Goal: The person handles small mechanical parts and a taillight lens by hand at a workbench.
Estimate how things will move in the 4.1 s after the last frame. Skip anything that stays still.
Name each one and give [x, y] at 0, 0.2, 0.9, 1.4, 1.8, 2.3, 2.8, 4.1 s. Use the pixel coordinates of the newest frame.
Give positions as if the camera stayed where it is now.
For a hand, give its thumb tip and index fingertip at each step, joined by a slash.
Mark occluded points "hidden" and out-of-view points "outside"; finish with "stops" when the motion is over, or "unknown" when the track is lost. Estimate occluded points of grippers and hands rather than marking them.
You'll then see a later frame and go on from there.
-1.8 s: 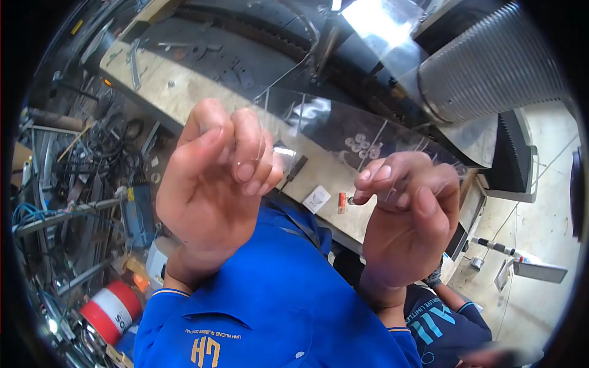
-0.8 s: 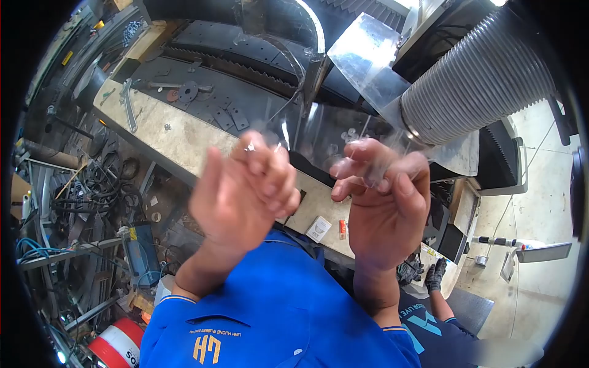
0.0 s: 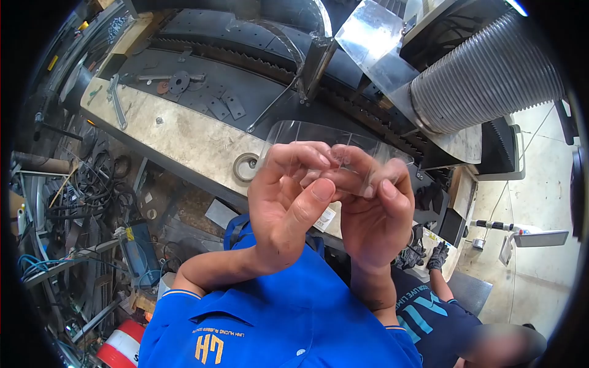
clear adhesive tape strip: [331, 152] [326, 156] [268, 148] [242, 164] [239, 172] [233, 172] [232, 171] hidden
long metal hex key: hidden hidden [341, 150] [340, 137] [375, 128] [379, 127] [387, 126] [376, 122]
left hand: [324, 188]/[319, 159] [319, 185]/[318, 166] [263, 148]/[270, 145] [236, 170]/[241, 167] [234, 178]/[238, 176] [226, 179]/[232, 179] [224, 177]/[230, 175] unknown
right hand: [392, 180]/[373, 191] [384, 182]/[368, 191] [360, 157]/[362, 158] [341, 149]/[343, 148] [388, 121]/[389, 120] [395, 116]/[394, 116] [402, 115]/[400, 117] [388, 112]/[388, 109]

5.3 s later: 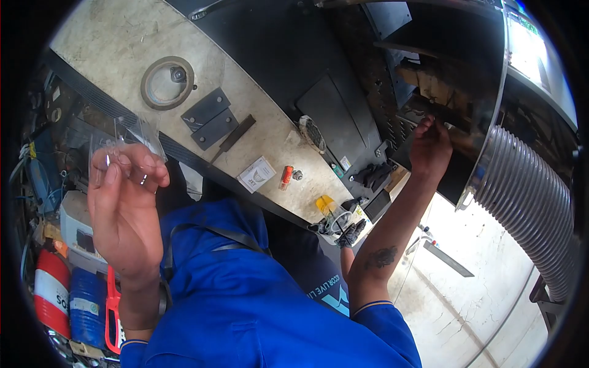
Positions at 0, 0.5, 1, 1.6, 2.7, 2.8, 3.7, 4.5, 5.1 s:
clear adhesive tape strip: hidden [143, 146] [273, 79] [366, 62] [388, 65] stops
long metal hex key: [411, 121] [410, 123] [360, 111] [321, 105] stops
right hand: [440, 123]/[435, 117] [448, 129]/[449, 129] [347, 129]/[344, 122] [380, 78]/[370, 74] [395, 84]/[393, 80] [395, 84]/[393, 80] [398, 85]/[395, 82] [403, 91]/[398, 85] [406, 95]/[396, 86]

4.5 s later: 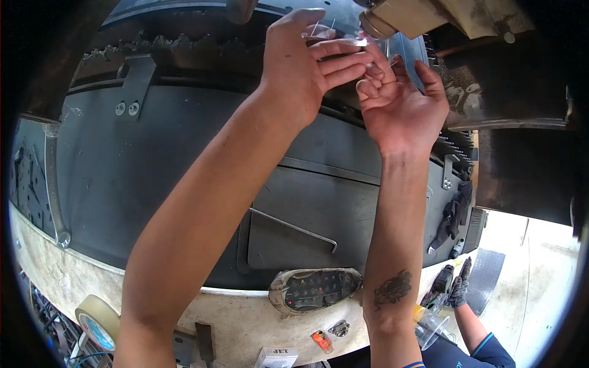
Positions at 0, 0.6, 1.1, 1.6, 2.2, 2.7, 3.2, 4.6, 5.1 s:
clear adhesive tape strip: [352, 37] [342, 36] [346, 59] hidden hidden hidden hidden [345, 33] [339, 31]
plastic-wrapped remote control: [315, 290] [315, 290] [308, 289] [314, 296] [384, 200] [392, 201] [403, 206] [375, 248] [348, 240]
left hand: [321, 19]/[338, 32] [296, 18]/[304, 26] [296, 12]/[300, 22] [293, 11]/[300, 18] [297, 13]/[294, 22] [293, 12]/[299, 18] [288, 8]/[298, 20] [298, 15]/[300, 25] [300, 13]/[300, 23]
right hand: [418, 65]/[400, 61] [432, 68]/[399, 64] [323, 307]/[321, 266] [312, 316]/[326, 280] [371, 238]/[401, 188] [372, 239]/[415, 194] [379, 243]/[427, 201] [376, 244]/[382, 229] [397, 105]/[382, 100]

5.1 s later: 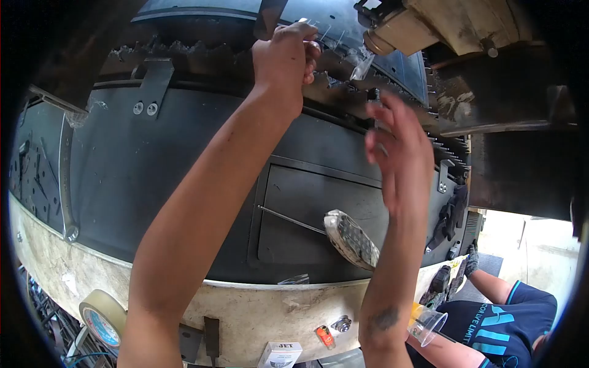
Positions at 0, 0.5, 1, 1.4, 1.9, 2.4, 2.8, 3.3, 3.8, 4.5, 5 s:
clear adhesive tape strip: [345, 48] [346, 48] [346, 51] [348, 62] [366, 77] [424, 112] [478, 146] [486, 154] [493, 154] [493, 172] [488, 175]
left hand: [311, 31]/[311, 39] [311, 30]/[311, 39] [308, 36]/[307, 42] [309, 39]/[307, 44] [327, 54]/[325, 57] [373, 76]/[372, 98] [433, 90]/[429, 109] [435, 92]/[427, 111] [448, 93]/[469, 125] [434, 81]/[485, 140] [491, 191]/[490, 177]
right hand: [394, 114]/[381, 109] [383, 80]/[379, 84] [388, 81]/[385, 83] [386, 88]/[385, 90] [408, 109]/[408, 112] [462, 158]/[467, 152] [509, 207]/[511, 198] [516, 221]/[517, 211] [515, 219]/[515, 206] [516, 215]/[516, 200] [515, 211]/[515, 195]

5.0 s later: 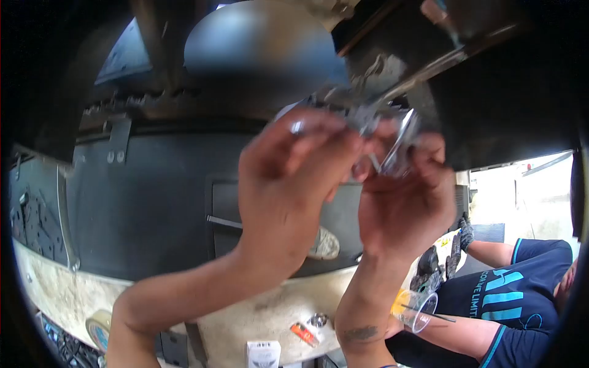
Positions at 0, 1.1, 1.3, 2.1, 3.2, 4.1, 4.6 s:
long metal hex key: [225, 222] [123, 349] hidden outside [411, 113] hidden hidden
right hand: [430, 156]/[421, 138] [164, 353]/[167, 351] outside outside [528, 90]/[501, 118] [535, 66]/[510, 95] [467, 25]/[454, 91]

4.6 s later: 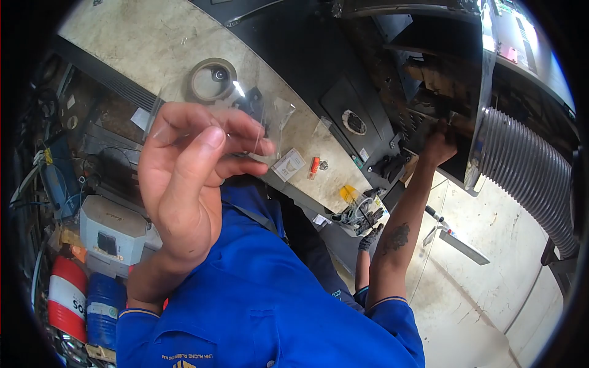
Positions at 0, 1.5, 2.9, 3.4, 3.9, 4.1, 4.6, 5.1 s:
clear adhesive tape strip: [235, 110] hidden [215, 131] [210, 136] [205, 142] [203, 144] [226, 126] [305, 65]
long metal hex key: [450, 120] hidden [424, 116] hidden hidden hidden hidden hidden
right hand: [444, 120]/[437, 125] [436, 118]/[434, 123] [441, 116]/[439, 122] [441, 110]/[441, 119] [439, 110]/[440, 117] [438, 109]/[439, 113] [443, 108]/[437, 113] [330, 135]/[328, 138]

